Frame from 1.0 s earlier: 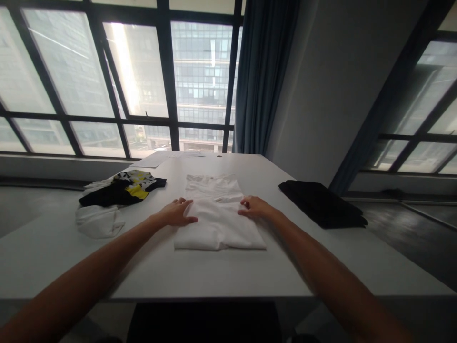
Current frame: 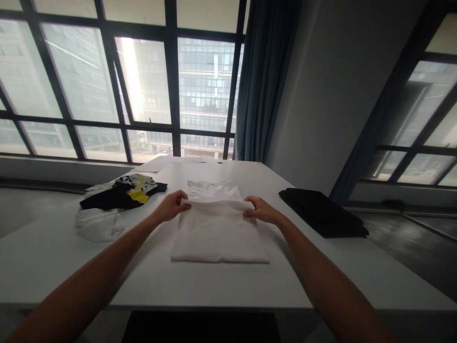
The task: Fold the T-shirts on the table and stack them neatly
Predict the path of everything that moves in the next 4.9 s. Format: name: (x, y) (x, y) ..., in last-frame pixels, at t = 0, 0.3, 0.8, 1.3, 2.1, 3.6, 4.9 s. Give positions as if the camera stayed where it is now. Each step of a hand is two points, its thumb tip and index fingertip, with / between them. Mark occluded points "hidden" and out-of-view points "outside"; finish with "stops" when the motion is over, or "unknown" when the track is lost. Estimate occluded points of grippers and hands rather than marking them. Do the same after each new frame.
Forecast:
white T-shirt: (217, 221) (215, 219) (218, 216) (217, 220) (217, 222) (210, 206) (270, 177)
left hand: (189, 206)/(187, 200) (191, 213)/(191, 200) (180, 258)/(185, 249) (181, 239)/(188, 237) (183, 223)/(188, 224) (194, 213)/(192, 205) (200, 204)/(201, 200)
right hand: (243, 213)/(241, 204) (243, 214)/(240, 198) (259, 233)/(249, 229) (261, 238)/(250, 230) (251, 221)/(249, 223) (202, 228)/(197, 215) (257, 187)/(254, 184)

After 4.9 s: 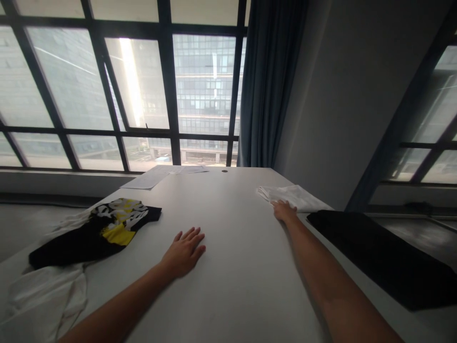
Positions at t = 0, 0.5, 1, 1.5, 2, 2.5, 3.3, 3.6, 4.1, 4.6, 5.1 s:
black T-shirt with yellow and white print: (101, 232) (101, 232) (161, 229) (218, 260) (223, 257) (234, 243) (226, 263) (227, 262) (224, 286) (223, 271) (215, 236)
left hand: (203, 246)/(204, 236) (180, 234)/(180, 226) (198, 236)/(199, 226) (198, 307)/(209, 262) (221, 271)/(224, 246) (215, 269)/(207, 266) (183, 268)/(182, 262) (174, 249)/(176, 243) (166, 223)/(167, 211) (175, 251)/(169, 232) (185, 225)/(176, 218)
right hand: (274, 207)/(270, 203) (258, 249)/(252, 238) (260, 255)/(254, 235) (260, 244)/(255, 246) (235, 276)/(237, 259) (264, 232)/(265, 239) (275, 251)/(271, 241) (291, 257)/(293, 257) (284, 197)/(282, 192) (258, 257)/(260, 236) (250, 221)/(253, 218)

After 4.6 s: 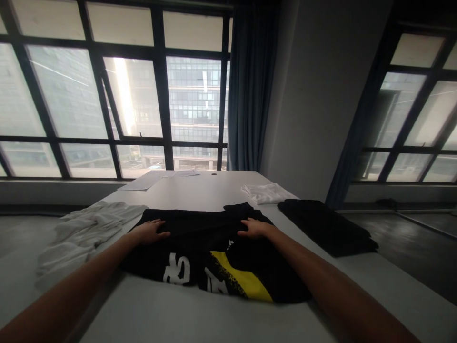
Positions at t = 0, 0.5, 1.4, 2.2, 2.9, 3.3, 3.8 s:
black T-shirt with yellow and white print: (211, 252) (205, 224) (207, 213) (208, 228) (208, 234) (209, 234) (208, 246)
left hand: (171, 233)/(165, 221) (179, 214)/(171, 210) (163, 214)/(164, 212) (133, 257)/(143, 246) (136, 237)/(133, 245) (154, 260)/(160, 237) (148, 263)/(155, 239)
right hand: (237, 234)/(241, 221) (232, 209)/(235, 207) (240, 216)/(242, 207) (278, 249)/(265, 230) (277, 244)/(269, 240) (265, 246)/(260, 229) (267, 248)/(264, 230)

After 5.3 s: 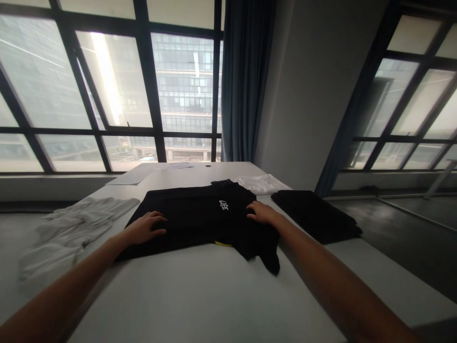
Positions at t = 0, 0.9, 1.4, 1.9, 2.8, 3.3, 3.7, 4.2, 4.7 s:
left hand: (166, 230)/(167, 223) (139, 244)/(135, 245) (112, 255)/(122, 247) (121, 240)/(125, 236) unknown
right hand: (248, 216)/(246, 209) (247, 231)/(248, 234) (284, 236)/(265, 226) unknown

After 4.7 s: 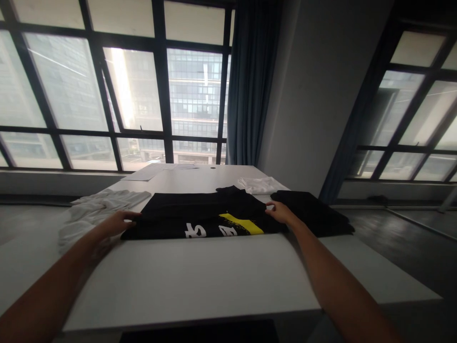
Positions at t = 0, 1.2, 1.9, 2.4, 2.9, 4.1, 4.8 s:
black T-shirt with yellow and white print: (204, 215) (200, 229) (200, 224) (200, 223) (204, 222) (186, 214) (199, 217)
left hand: (141, 224)/(141, 218) (164, 197)/(166, 194) (147, 207)/(151, 204) (142, 212)/(147, 210) (160, 223)/(162, 214) (160, 225)/(163, 217) (178, 225)/(184, 225)
right hand: (266, 212)/(266, 207) (232, 191)/(231, 190) (253, 211)/(247, 205) (260, 212)/(255, 209) (236, 225)/(243, 216) unknown

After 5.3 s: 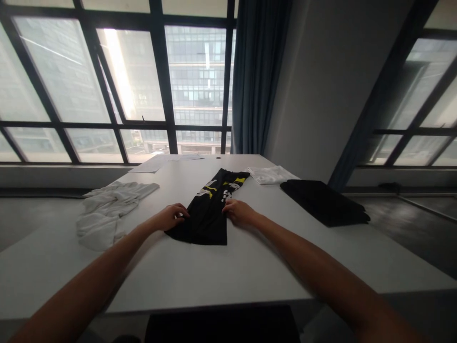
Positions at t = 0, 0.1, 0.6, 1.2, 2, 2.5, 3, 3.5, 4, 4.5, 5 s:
black T-shirt with yellow and white print: (210, 206) (215, 209) (238, 220) (237, 222) (235, 210) (235, 208) (234, 207) (229, 210) (226, 213) stops
left hand: (190, 217)/(191, 211) (196, 221)/(196, 214) (215, 243)/(219, 239) (218, 235)/(220, 239) (213, 221)/(214, 217) (215, 227)/(219, 217) (214, 223)/(215, 224) (205, 189)/(206, 191) (225, 222)/(222, 210) (216, 221)/(215, 210) (221, 208)/(216, 200)
right hand: (230, 214)/(222, 215) (240, 214)/(230, 215) (273, 229)/(255, 213) (265, 230)/(256, 232) (256, 214)/(249, 199) (260, 217)/(252, 211) (263, 214)/(253, 215) (251, 193)/(249, 191) (238, 215)/(235, 207) (240, 217)/(237, 209) (228, 215)/(228, 206)

